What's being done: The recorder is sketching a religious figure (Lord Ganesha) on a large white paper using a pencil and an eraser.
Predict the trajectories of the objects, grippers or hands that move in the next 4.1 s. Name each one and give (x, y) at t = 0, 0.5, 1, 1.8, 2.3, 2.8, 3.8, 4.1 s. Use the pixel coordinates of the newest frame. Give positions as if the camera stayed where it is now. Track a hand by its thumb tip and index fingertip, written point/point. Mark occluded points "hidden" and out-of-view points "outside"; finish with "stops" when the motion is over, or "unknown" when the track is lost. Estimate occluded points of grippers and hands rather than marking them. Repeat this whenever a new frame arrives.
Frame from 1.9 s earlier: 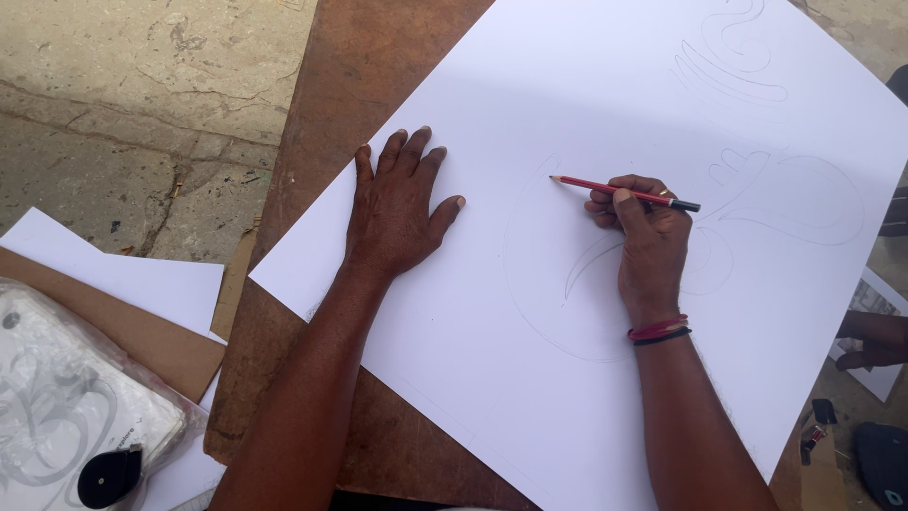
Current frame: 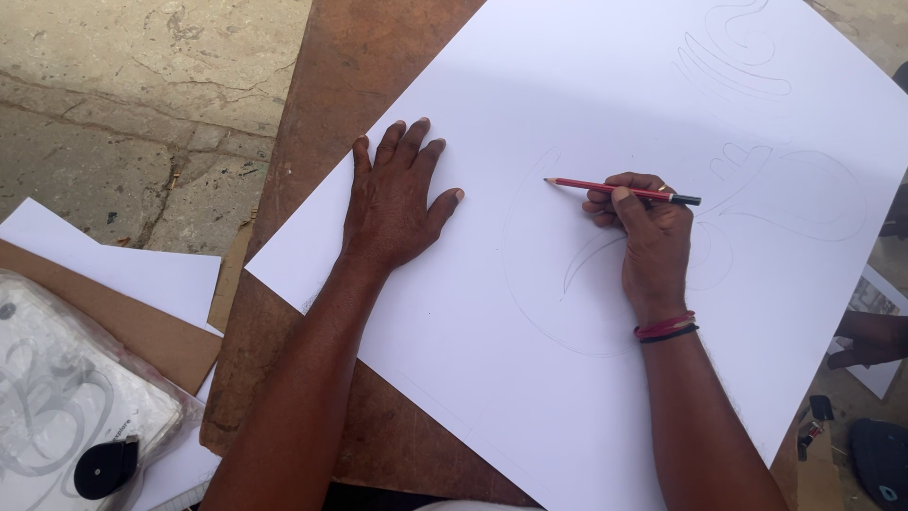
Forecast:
large white drawing paper: (609, 227) (609, 227) (609, 227) (609, 227) (609, 227) (617, 227) (603, 181) (576, 177)
red pencil with black end: (621, 190) (614, 203) (610, 214) (612, 233) (686, 260) (863, 416) (680, 404) (623, 437)
left hand: (454, 196)/(433, 144) (452, 195)/(432, 144) (453, 195)/(433, 144) (453, 196)/(433, 144) (455, 196)/(434, 145) (458, 388)/(448, 309) (365, 302)/(333, 255) (315, 310)/(294, 233)
right hand: (620, 187)/(610, 183) (613, 200)/(600, 196) (608, 211)/(597, 210) (609, 232)/(597, 232) (691, 263)/(678, 252) (826, 417)/(834, 393) (645, 419)/(663, 389) (730, 445)/(728, 416)

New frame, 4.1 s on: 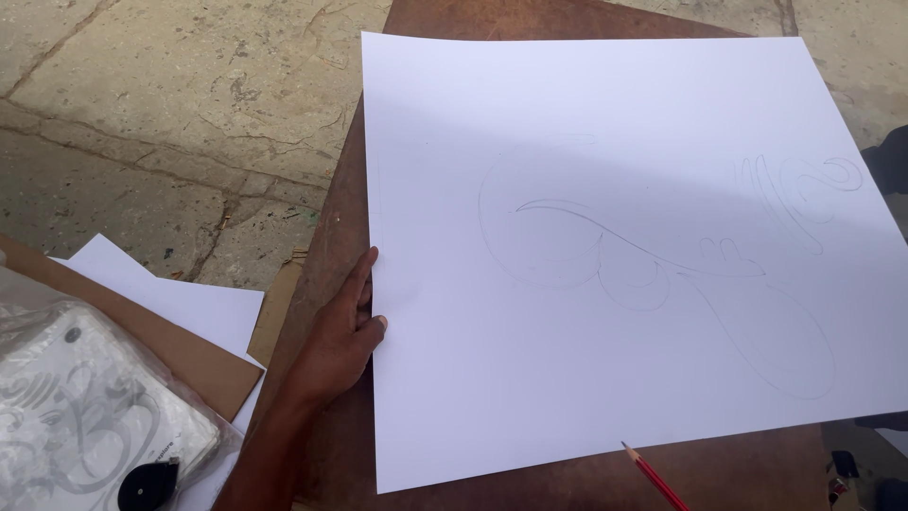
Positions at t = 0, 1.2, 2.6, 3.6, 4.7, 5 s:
large white drawing paper: (624, 220) (666, 323) stops
red pencil with black end: (658, 480) (616, 263) (606, 267) (601, 278) (609, 258) (610, 255)
left hand: (382, 320)/(369, 252) (431, 308)/(420, 264) stops
right hand: (771, 497)/(769, 467) (624, 257)/(610, 253) (609, 263)/(598, 262) (605, 274)/(591, 280) (610, 255)/(599, 254) (614, 252)/(603, 249)

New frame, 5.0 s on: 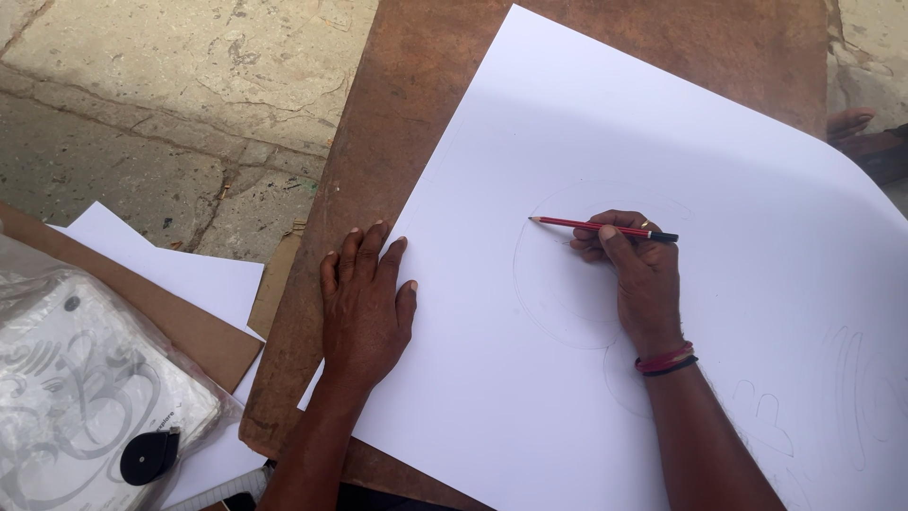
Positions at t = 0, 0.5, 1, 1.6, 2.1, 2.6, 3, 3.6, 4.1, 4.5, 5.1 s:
red pencil with black end: (603, 229) (628, 215) (653, 244) (634, 253) (635, 253) (632, 255) (635, 250) (655, 238) (656, 238) (648, 242) (638, 251)
right hand: (608, 226)/(595, 222) (624, 216)/(613, 210) (661, 243)/(648, 236) (638, 251)/(625, 246) (639, 250)/(625, 248) (636, 252)/(623, 249) (641, 247)/(626, 244) (657, 237)/(643, 232) (663, 234)/(650, 230) (655, 240)/(640, 235) (643, 248)/(628, 246)

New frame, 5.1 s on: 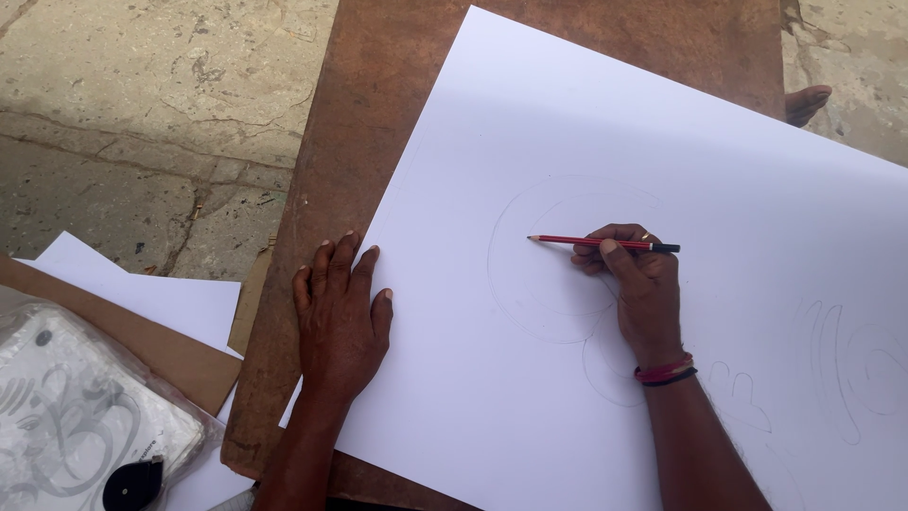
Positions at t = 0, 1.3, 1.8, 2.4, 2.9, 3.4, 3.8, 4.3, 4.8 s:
red pencil with black end: (604, 243) (604, 254) (607, 254) (610, 268) (621, 285) (646, 301) (672, 314) (733, 315) (674, 303)
right hand: (608, 240)/(595, 239) (607, 250)/(595, 249) (613, 250)/(599, 249) (614, 264)/(600, 266) (624, 282)/(612, 279) (650, 300)/(637, 295) (677, 313)/(664, 307) (735, 319)/(718, 312) (690, 306)/(666, 286)

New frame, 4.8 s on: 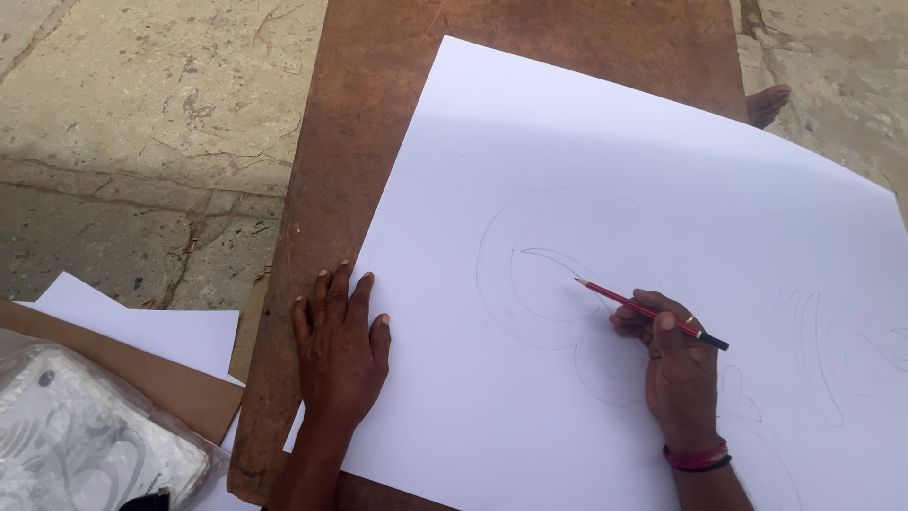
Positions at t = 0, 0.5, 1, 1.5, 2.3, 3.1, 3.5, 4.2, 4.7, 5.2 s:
large white drawing paper: (621, 297) (621, 297) (621, 297) (621, 297) (621, 297) (621, 297) (621, 297) (621, 297) (604, 251) (559, 145)
red pencil with black end: (651, 312) (590, 249) (594, 241) (654, 220) (588, 235) (594, 233) (620, 230) hidden hidden (811, 269)
left hand: (383, 318)/(363, 277) (382, 319)/(364, 279) (381, 321)/(363, 280) (386, 324)/(365, 282) (400, 329)/(365, 284) (402, 335)/(367, 286) (404, 338)/(371, 288) (403, 331)/(369, 283) (396, 340)/(356, 292) (489, 383)/(459, 334)
right hand: (666, 314)/(643, 295) (593, 247)/(581, 244) (594, 241)/(582, 235) (654, 222)/(644, 209) (588, 232)/(579, 229) (592, 231)/(582, 228) (616, 225)/(608, 219) unknown

